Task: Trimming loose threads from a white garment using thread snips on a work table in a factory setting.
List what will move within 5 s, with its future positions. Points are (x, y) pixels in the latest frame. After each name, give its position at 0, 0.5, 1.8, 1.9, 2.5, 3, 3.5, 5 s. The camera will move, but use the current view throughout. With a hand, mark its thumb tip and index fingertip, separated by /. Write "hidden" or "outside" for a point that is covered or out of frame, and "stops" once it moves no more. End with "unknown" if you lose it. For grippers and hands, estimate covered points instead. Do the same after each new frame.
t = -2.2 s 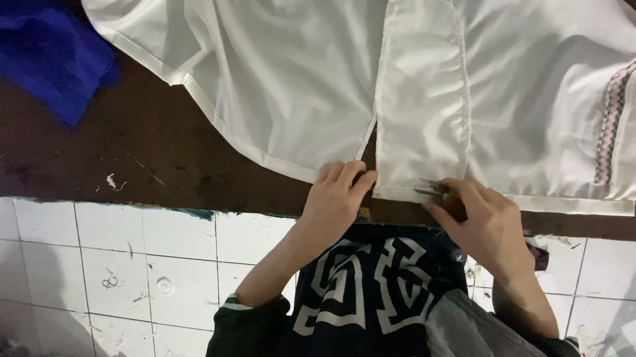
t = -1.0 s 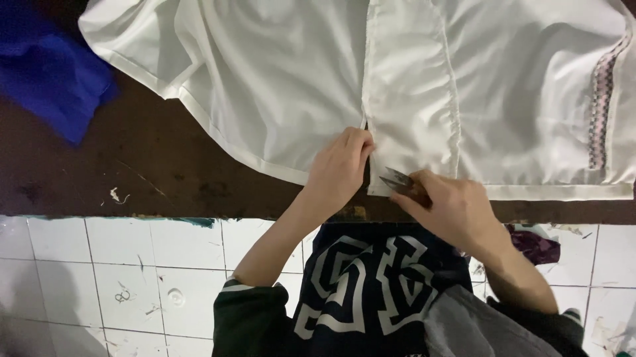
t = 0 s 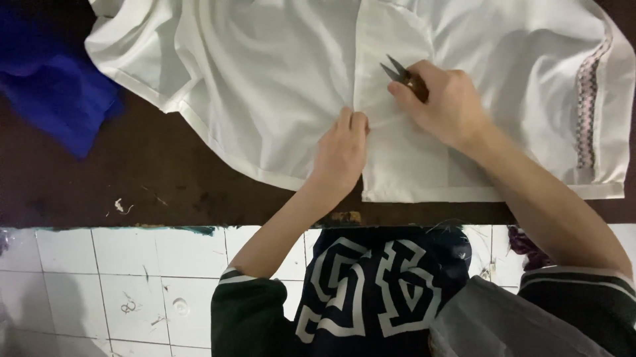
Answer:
metal thread snips: (408, 79) (397, 91) (365, 152) (371, 147) (369, 152) (365, 158) (366, 158) (395, 135)
left hand: (363, 131)/(361, 133) (367, 115)/(348, 114) (325, 150)/(328, 154) (324, 151)/(328, 155) (333, 154)/(331, 157) (333, 151)/(330, 154) (334, 151)/(332, 155) (223, 240)/(223, 244)
right hand: (396, 85)/(409, 87) (384, 101)/(403, 91) (366, 161)/(378, 153) (367, 153)/(378, 148) (366, 166)/(380, 151) (365, 171)/(377, 159) (364, 167)/(377, 159) (383, 153)/(393, 136)

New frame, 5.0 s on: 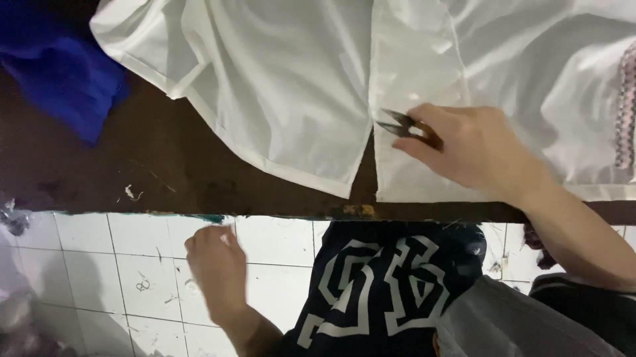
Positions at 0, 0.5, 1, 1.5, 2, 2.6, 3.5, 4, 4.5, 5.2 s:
metal thread snips: (411, 127) (413, 201) (423, 209) (425, 207) (422, 209) (414, 207) (421, 212) (406, 217) (420, 207) (445, 190)
left hand: (230, 231)/(230, 235) (391, 198)/(383, 200) (377, 196)/(384, 203) (377, 200)/(384, 209) (388, 206)/(388, 200) (386, 206)/(387, 201) (366, 196)/(371, 201) (374, 207)/(376, 214) (370, 221)/(374, 222) (357, 202)/(360, 178)
right hand: (397, 147)/(410, 128) (399, 209)/(398, 190) (406, 205)/(408, 194) (404, 216)/(419, 192) (411, 215)/(424, 201) (405, 216)/(418, 200) (409, 216)/(423, 197) (401, 223)/(408, 213) (409, 213)/(423, 200) (429, 186)/(421, 177)

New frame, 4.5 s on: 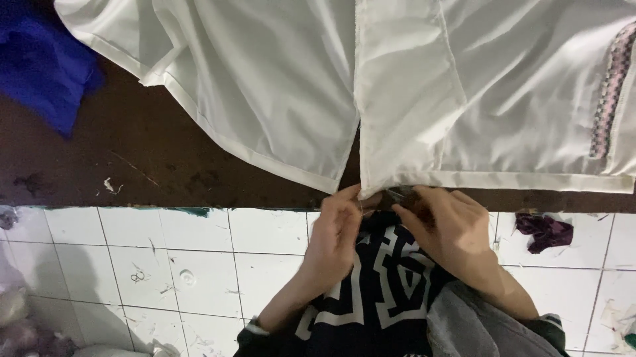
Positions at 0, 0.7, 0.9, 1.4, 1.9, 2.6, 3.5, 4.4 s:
metal thread snips: (408, 199) (434, 182) (452, 170) (449, 178) (453, 172) (461, 170) (449, 174) (449, 192)
left hand: (357, 215)/(361, 216) (344, 196)/(346, 171) (374, 193)/(379, 172) (417, 169)/(408, 164) (406, 168)/(408, 170) (412, 166)/(416, 165) (415, 153)/(423, 152) (402, 178)/(426, 159)
right hand: (397, 206)/(411, 193) (419, 177)/(410, 168) (428, 169)/(418, 163) (426, 171)/(413, 171) (426, 167)/(419, 160) (434, 167)/(424, 169) (436, 182)/(454, 166) (428, 185)/(438, 173)

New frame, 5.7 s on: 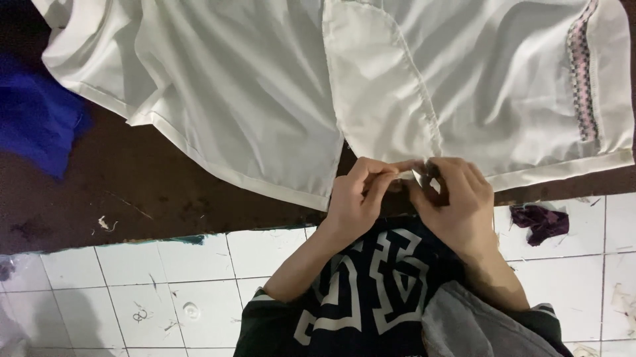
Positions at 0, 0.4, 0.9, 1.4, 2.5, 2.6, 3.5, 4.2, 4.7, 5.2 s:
metal thread snips: (427, 178) (427, 176) (451, 159) (459, 146) (476, 131) (502, 143) (478, 177) (494, 124) (463, 193) (413, 210)
loose white thread: hidden hidden hidden hidden hidden hidden hidden (426, 218) (402, 215) (362, 240)
left hand: (394, 172)/(394, 174) (384, 176)/(389, 168) (358, 164)/(367, 159) (397, 173)/(403, 172) (428, 160)/(417, 156) (427, 153)/(413, 160) (435, 174)/(436, 179) (444, 304)/(441, 299) (410, 299)/(406, 297) (374, 316)/(368, 314)
right hand: (411, 173)/(426, 164) (410, 178)/(413, 167) (431, 155)/(440, 159) (439, 149)/(442, 130) (454, 135)/(466, 102) (482, 143)/(493, 112) (464, 178)/(471, 169) (473, 128)/(495, 141) (451, 202)/(470, 186) (402, 219)/(419, 207)

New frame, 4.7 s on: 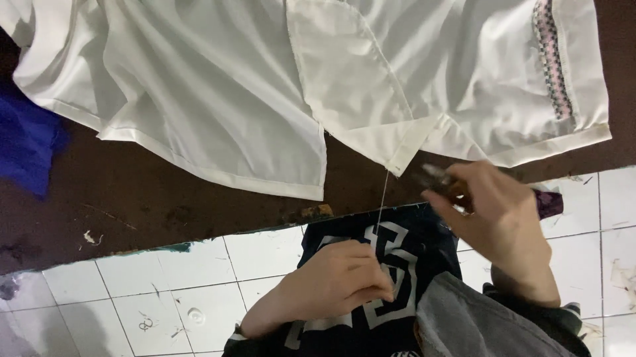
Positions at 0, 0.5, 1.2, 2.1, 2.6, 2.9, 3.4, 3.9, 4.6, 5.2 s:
metal thread snips: (442, 182) (394, 203) (358, 207) (451, 183) (371, 205) (377, 202) (370, 204) (368, 204) (368, 205) (374, 206)
white garment with patterned trim: (315, 94) (313, 98) (312, 102) (313, 104) stops
loose white thread: (382, 209) (345, 237) (344, 306) hidden hidden hidden hidden hidden hidden hidden
left hand: (393, 293)/(389, 292) (359, 312)/(354, 311) (342, 317)/(336, 313) (348, 199)/(345, 195) (347, 201)/(342, 193) (347, 202)/(341, 195) (347, 202)/(339, 195) stops
right hand: (431, 192)/(448, 175) (384, 213)/(400, 199) (354, 214)/(369, 215) (435, 195)/(451, 160) (373, 214)/(378, 195) (371, 210)/(381, 193) (369, 213)/(378, 194) (367, 214)/(374, 195) (367, 215)/(375, 197) (379, 214)/(382, 204)

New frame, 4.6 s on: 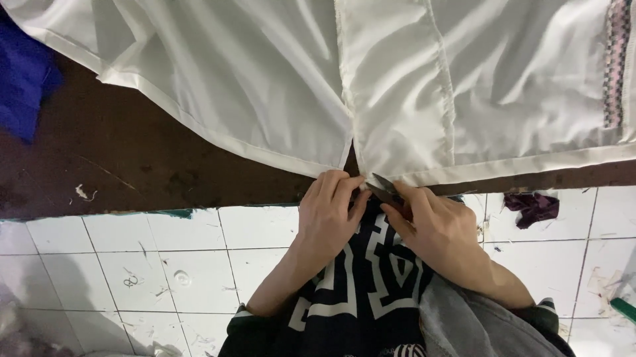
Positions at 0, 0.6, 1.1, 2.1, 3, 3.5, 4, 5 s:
metal thread snips: (391, 193) (398, 195) (390, 201) (414, 198) (399, 196) (446, 203) (502, 202) (618, 200)
white garment with patterned trim: (348, 79) (346, 79) (345, 78) (335, 82) (333, 85) (333, 86) (340, 84) (337, 61)
left hand: (369, 187)/(361, 182) (369, 193)/(362, 182) (369, 194)/(369, 183) (359, 198)/(368, 197) (358, 202)/(360, 197) (350, 202)/(350, 199) (369, 200)/(367, 183) (368, 194)/(370, 186)
right hand: (388, 203)/(400, 186) (402, 204)/(407, 193) (385, 192)/(379, 175) (401, 201)/(404, 179) (386, 208)/(399, 186) (423, 196)/(426, 198) outside/(632, 235) (620, 199)/(632, 161)

